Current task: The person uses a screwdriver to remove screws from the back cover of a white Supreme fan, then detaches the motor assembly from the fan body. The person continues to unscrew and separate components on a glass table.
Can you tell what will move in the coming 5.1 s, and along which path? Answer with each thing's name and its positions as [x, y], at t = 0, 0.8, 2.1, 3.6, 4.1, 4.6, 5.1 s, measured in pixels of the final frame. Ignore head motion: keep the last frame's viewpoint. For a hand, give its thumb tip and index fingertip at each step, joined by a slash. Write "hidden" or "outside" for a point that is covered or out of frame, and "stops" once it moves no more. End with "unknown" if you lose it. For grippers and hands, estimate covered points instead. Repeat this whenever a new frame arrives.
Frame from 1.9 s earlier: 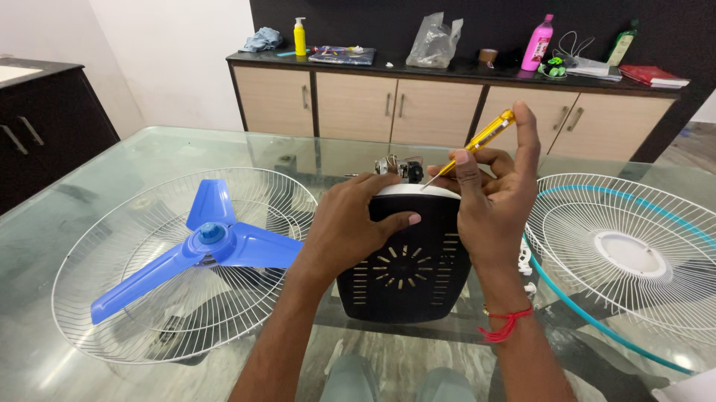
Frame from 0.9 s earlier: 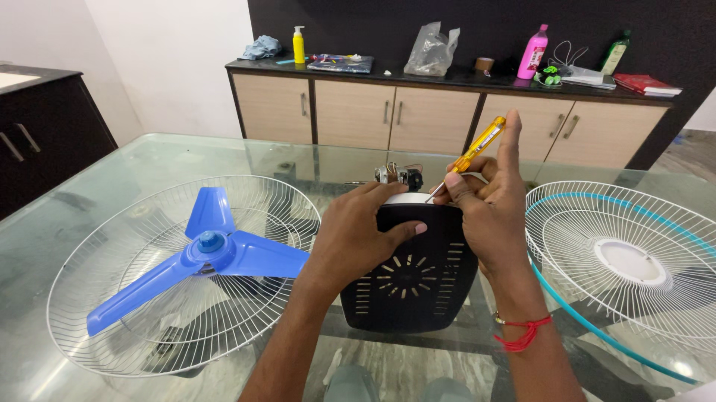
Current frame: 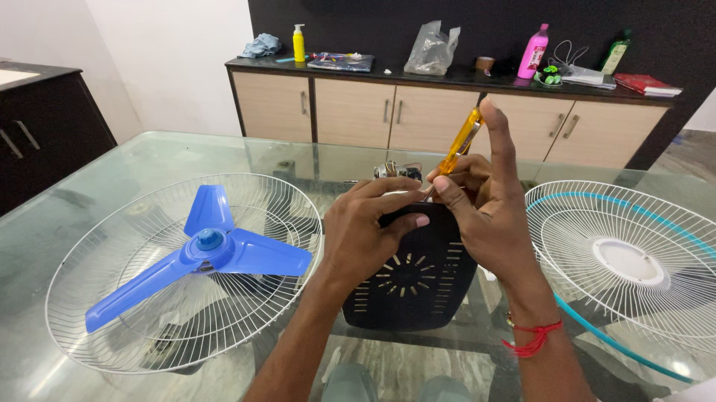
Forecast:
yellow screwdriver: [458, 150] [477, 152] [510, 161] [456, 158] [434, 158] [414, 161] [351, 150]
white Supreme fan body with motor: [403, 194] [425, 197] [430, 198] [407, 198] [391, 197] [407, 197] [390, 196]
left hand: [428, 220]/[424, 192] [422, 220]/[417, 199] [419, 220]/[415, 201] [418, 227]/[403, 198] [408, 195]/[403, 160] [390, 189]/[383, 139] [371, 188]/[328, 108]
right hand: [438, 184]/[490, 108] [458, 175]/[511, 108] [494, 179]/[536, 120] [433, 183]/[495, 120] [417, 187]/[483, 118] [408, 210]/[470, 118] [416, 229]/[410, 198]

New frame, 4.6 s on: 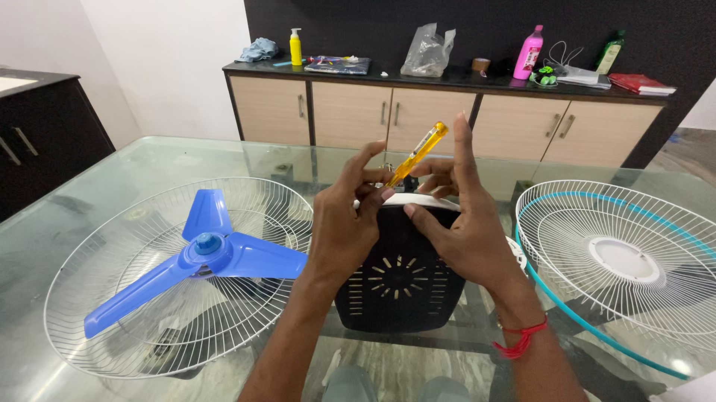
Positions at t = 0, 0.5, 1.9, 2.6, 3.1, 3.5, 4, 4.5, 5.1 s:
yellow screwdriver: [411, 161] [347, 151] [313, 169] [324, 177] [322, 180] [323, 172] [350, 175] [354, 179] [357, 190]
black vented base cover: [398, 271] [397, 269] [401, 275] [419, 293] [438, 246] [471, 187] [503, 126] [507, 145] [488, 157]
white Supreme fan body with motor: [403, 198] [385, 197] [384, 198] [439, 226] stops
left hand: [387, 189]/[380, 139] [369, 188]/[325, 109] [326, 185]/[307, 125] [338, 189]/[319, 133] [330, 192]/[343, 145] [351, 176]/[350, 149] [377, 169]/[371, 146] [329, 131]/[387, 138] [352, 148]/[379, 175]
right hand: [405, 210]/[466, 118] [413, 229]/[407, 198] [422, 227]/[409, 202] [443, 258]/[439, 233] [529, 210]/[521, 198] [594, 166]/[588, 148] [622, 155]/[610, 137] [632, 172]/[623, 160] [630, 164]/[610, 151]

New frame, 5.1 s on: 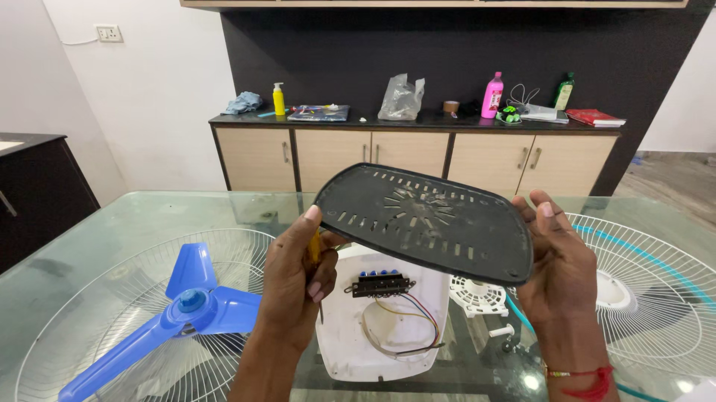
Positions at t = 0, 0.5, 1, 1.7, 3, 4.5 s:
yellow screwdriver: [314, 250] [339, 259] [309, 254] [324, 260] [304, 252] [279, 299]
black vented base cover: [422, 217] [460, 228] [578, 220] [587, 283] [573, 300] [573, 300]
white Supreme fan body with motor: [380, 281] [380, 281] [380, 281] [380, 281] [380, 281] [358, 299]
left hand: [308, 215]/[334, 235] [351, 226]/[374, 220] [342, 242]/[333, 236] [356, 249]/[350, 245] [332, 240]/[316, 274] [300, 345]/[321, 295]
right hand: [550, 211]/[535, 199] [581, 206]/[547, 216] [701, 242]/[690, 234] [666, 297]/[653, 308] [466, 238]/[455, 242] [363, 277]/[365, 291]

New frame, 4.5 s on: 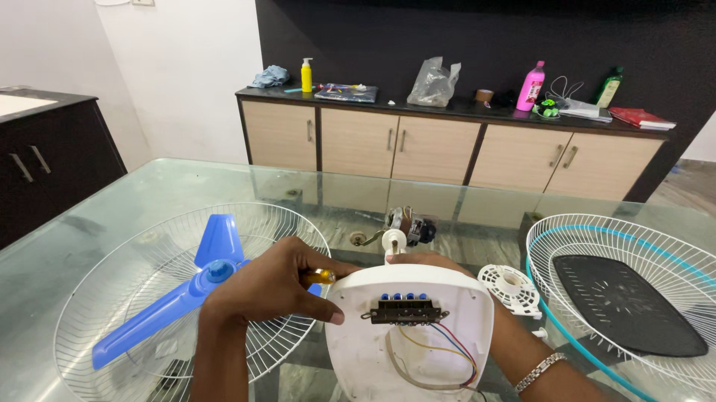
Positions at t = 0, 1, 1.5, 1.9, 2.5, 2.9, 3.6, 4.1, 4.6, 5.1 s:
yellow screwdriver: [317, 277] [310, 283] [343, 286] [357, 278] [364, 284] [370, 268] [406, 246] [383, 242] [355, 245] [380, 294]
white Supreme fan body with motor: [405, 285] [427, 248] [451, 238] [437, 244] [425, 268] [419, 284] [415, 291] [409, 292] [433, 284] [460, 270]
left hand: [338, 325]/[359, 277] [314, 323]/[355, 287] [350, 343]/[378, 295] [377, 326]/[382, 276] [381, 322]/[378, 280] [399, 304]/[388, 251] [438, 240]/[418, 204] [418, 248]/[407, 221] [377, 249]/[375, 244] [394, 283]/[415, 264]
right hand: [394, 261]/[393, 276] [432, 191]/[438, 180] [465, 167]/[480, 141] [446, 186]/[457, 147] [429, 222]/[438, 181] [421, 240]/[426, 204] [416, 269]/[431, 202] [402, 270]/[434, 218] [422, 249]/[459, 214] [439, 227]/[487, 179]

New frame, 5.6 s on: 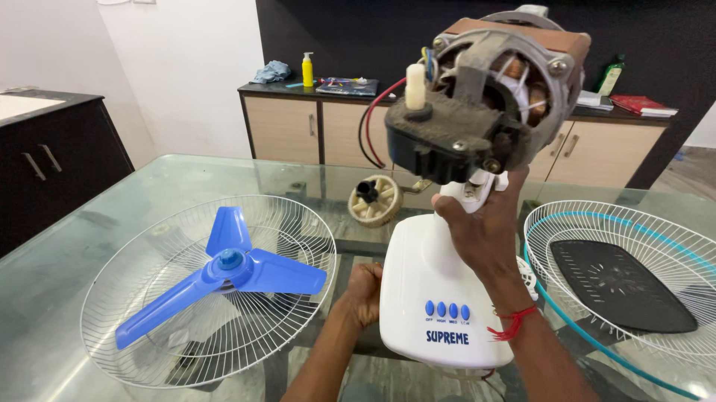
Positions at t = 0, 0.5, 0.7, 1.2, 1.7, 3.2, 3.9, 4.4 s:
yellow screwdriver: [364, 258] [347, 244] [351, 245] [372, 244] [388, 270] [367, 267] [334, 198] [218, 174]
white Supreme fan body with motor: [453, 240] [464, 253] [461, 257] [468, 267] [459, 274] [445, 275] [434, 285] [453, 260]
left hand: [387, 272]/[414, 274] [359, 255]/[363, 230] [363, 255]/[368, 232] [378, 254]/[375, 245] [394, 277]/[384, 267] [373, 281]/[367, 280] [326, 185]/[333, 175] [164, 169]/[171, 140]
right hand: [439, 196]/[489, 154] [455, 203]/[503, 173] [452, 213]/[498, 184] [459, 232]/[499, 204] [454, 241]/[494, 211] [449, 232]/[485, 203] [418, 243]/[456, 213] [452, 231]/[503, 177]

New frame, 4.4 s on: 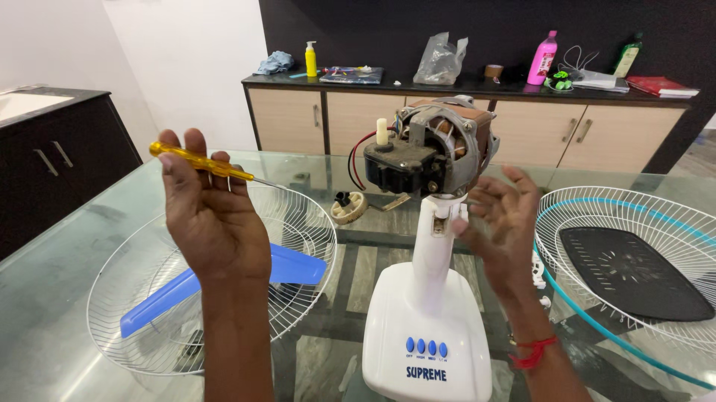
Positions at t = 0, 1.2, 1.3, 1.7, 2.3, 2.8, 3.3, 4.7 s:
yellow screwdriver: [218, 168] [553, 236] [575, 220] [503, 217] [514, 228] [520, 214] [500, 228] [560, 200]
white Supreme fan body with motor: [430, 268] [430, 268] [430, 268] [439, 260] [442, 275] [445, 275] [438, 280] [436, 294]
left hand: [164, 163]/[170, 134] [547, 309]/[521, 257] [511, 312]/[482, 273] [470, 266]/[441, 231] [458, 273]/[444, 235] [462, 280]/[450, 232] [451, 293]/[453, 240] [462, 321]/[431, 295]
right hand: [455, 221]/[508, 166] [520, 224]/[545, 193] [545, 203]/[547, 192] [457, 230]/[488, 203] [454, 244]/[504, 216] [453, 245]/[512, 198] [433, 262]/[492, 214] [496, 204]/[537, 191]

